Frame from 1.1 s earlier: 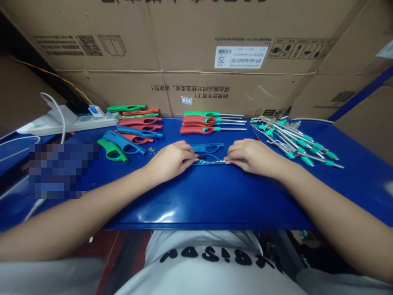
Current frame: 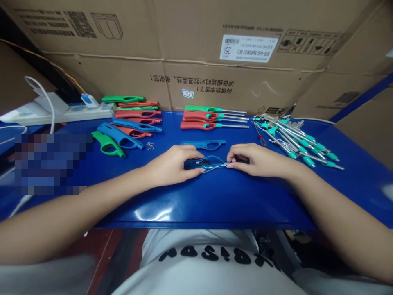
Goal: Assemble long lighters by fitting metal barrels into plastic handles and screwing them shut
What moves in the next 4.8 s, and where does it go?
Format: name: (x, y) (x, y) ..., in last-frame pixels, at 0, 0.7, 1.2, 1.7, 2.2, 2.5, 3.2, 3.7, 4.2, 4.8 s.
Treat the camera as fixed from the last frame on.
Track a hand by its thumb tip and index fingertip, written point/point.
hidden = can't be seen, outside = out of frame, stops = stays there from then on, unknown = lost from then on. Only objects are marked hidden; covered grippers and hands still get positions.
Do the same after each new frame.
left hand: (204, 168)/(208, 161) (204, 158)/(203, 161) (205, 157)/(207, 158) (208, 156)/(205, 162) (205, 159)/(204, 165) (206, 160)/(208, 159) (203, 160)/(207, 161) (205, 168)/(212, 161) (203, 172)/(210, 171) (204, 175)/(207, 177)
right hand: (228, 166)/(230, 166) (227, 163)/(226, 162) (225, 163)/(222, 160) (224, 164)/(223, 163) (223, 166)/(222, 167) (225, 168)/(222, 162) (231, 161)/(231, 164) (230, 167)/(231, 164) (219, 163)/(223, 162) (223, 168)/(220, 169)

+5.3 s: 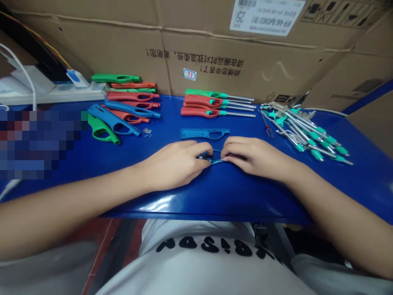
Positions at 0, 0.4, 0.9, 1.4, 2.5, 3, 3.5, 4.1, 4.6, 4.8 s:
metal barrel with teal tip: (238, 157) (239, 158) (239, 158) (239, 158) (241, 161) (244, 162) (244, 162) (244, 161) (255, 154) (255, 154)
left hand: (206, 166)/(207, 168) (205, 166)/(206, 167) (206, 167)/(207, 168) (206, 168)/(209, 169) (210, 172)/(211, 173) (209, 173)/(211, 170) (209, 172)/(210, 169) (209, 169)/(211, 168) (207, 163)/(213, 159) (205, 163)/(214, 158)
right hand: (226, 158)/(222, 161) (226, 160)/(221, 164) (225, 161)/(220, 164) (225, 162)/(221, 164) (229, 162)/(224, 166) (234, 161)/(226, 167) (233, 163)/(227, 169) (234, 165)/(225, 168) (288, 113)/(281, 102) (292, 120)/(287, 115)

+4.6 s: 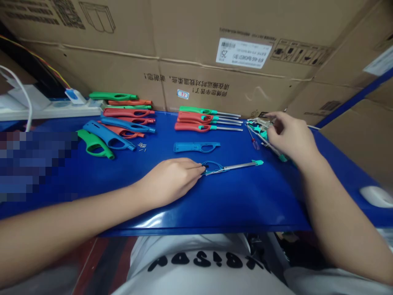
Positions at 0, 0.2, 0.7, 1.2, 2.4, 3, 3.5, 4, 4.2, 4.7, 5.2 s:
blue plastic handle half: (204, 169) (203, 168) (203, 168) (204, 168) (199, 169) (195, 171) (195, 171) (195, 172) (194, 172) (199, 173) (198, 172)
metal barrel with teal tip: (243, 166) (243, 166) (243, 166) (243, 166) (243, 166) (240, 167) (238, 168) (239, 169) (239, 168) (232, 173) (234, 169)
teal plastic trigger: hidden hidden hidden (272, 130) (215, 162) (207, 168) (207, 169) stops
right hand: (269, 129)/(263, 119) (274, 134)/(269, 130) (267, 138)/(264, 131) (268, 132)/(265, 131) (225, 163)/(224, 166) (215, 169)/(214, 172) (216, 170)/(217, 174) (219, 172)/(217, 176) (221, 175)/(217, 178) (213, 180)/(209, 167) (224, 173)/(225, 173)

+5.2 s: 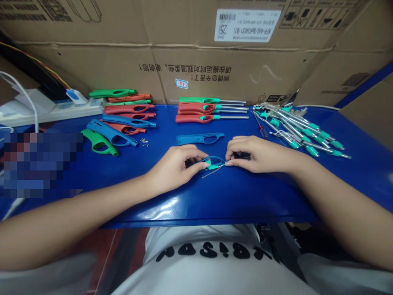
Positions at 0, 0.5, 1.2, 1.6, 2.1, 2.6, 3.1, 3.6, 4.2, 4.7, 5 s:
blue plastic handle half: (201, 164) (202, 162) (205, 158) (205, 158) (205, 157) (205, 157) (204, 157) (206, 156) (208, 157) (208, 154) (216, 152)
metal barrel with teal tip: (239, 160) (239, 157) (240, 155) (240, 156) (237, 155) (237, 156) (238, 156) (240, 154) (252, 152) stops
teal plastic trigger: (209, 164) (210, 162) (214, 156) (213, 157) (213, 157) (212, 156) (212, 155) (214, 155) (213, 156) (214, 153) (214, 153)
left hand: (209, 165)/(211, 161) (205, 161)/(212, 157) (202, 163)/(211, 157) (202, 165)/(211, 163) (202, 165)/(212, 163) (203, 165)/(212, 163) (203, 165)/(214, 163) (203, 165)/(212, 161) (197, 165)/(208, 155) (202, 163)/(212, 153) (207, 176)/(221, 158)
right hand: (229, 164)/(230, 164) (228, 161)/(229, 162) (230, 160)/(225, 158) (225, 161)/(228, 164) (226, 162)/(224, 160) (228, 161)/(224, 163) (228, 160)/(223, 162) (229, 158)/(225, 156) (288, 117)/(286, 117) (288, 118)/(284, 109) (301, 109)/(302, 99)

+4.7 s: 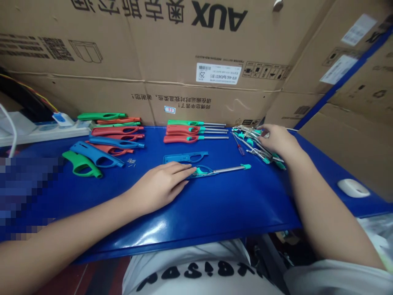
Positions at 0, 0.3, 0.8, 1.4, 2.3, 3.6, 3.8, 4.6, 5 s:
blue plastic handle half: (194, 172) (201, 171) (198, 171) (198, 171) (187, 177) stops
clear lighter fuel tank: hidden hidden hidden (253, 133) (191, 158) (185, 168) (184, 168) (185, 171) (185, 171)
left hand: (188, 182)/(197, 171) (193, 193)/(206, 176) (191, 191)/(206, 179) (190, 188)/(204, 175) (190, 160)/(198, 166) (191, 169)/(193, 165) (192, 170)/(194, 166) (194, 173)/(193, 169) (193, 174)/(194, 170)
right hand: (259, 139)/(256, 131) (268, 132)/(268, 124) (252, 135)/(251, 124) (246, 134)/(246, 132) (206, 162)/(197, 157) (199, 173)/(197, 175) (199, 172)/(196, 173) (200, 172)/(200, 172) (200, 171)/(200, 172)

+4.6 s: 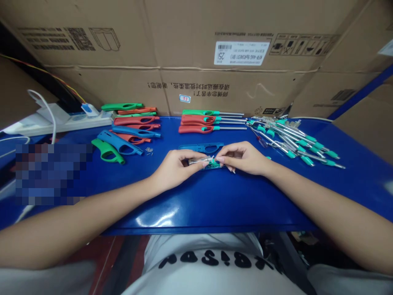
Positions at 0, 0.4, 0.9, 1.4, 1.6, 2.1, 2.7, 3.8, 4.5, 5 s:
right hand: (216, 162)/(216, 162) (217, 162)/(215, 163) (217, 161)/(215, 162) (216, 162)/(215, 162) (216, 161)/(216, 162) (216, 161)/(216, 163) (214, 161)/(214, 163) (210, 159)/(216, 162) (211, 158)/(215, 161) (215, 150)/(215, 153)

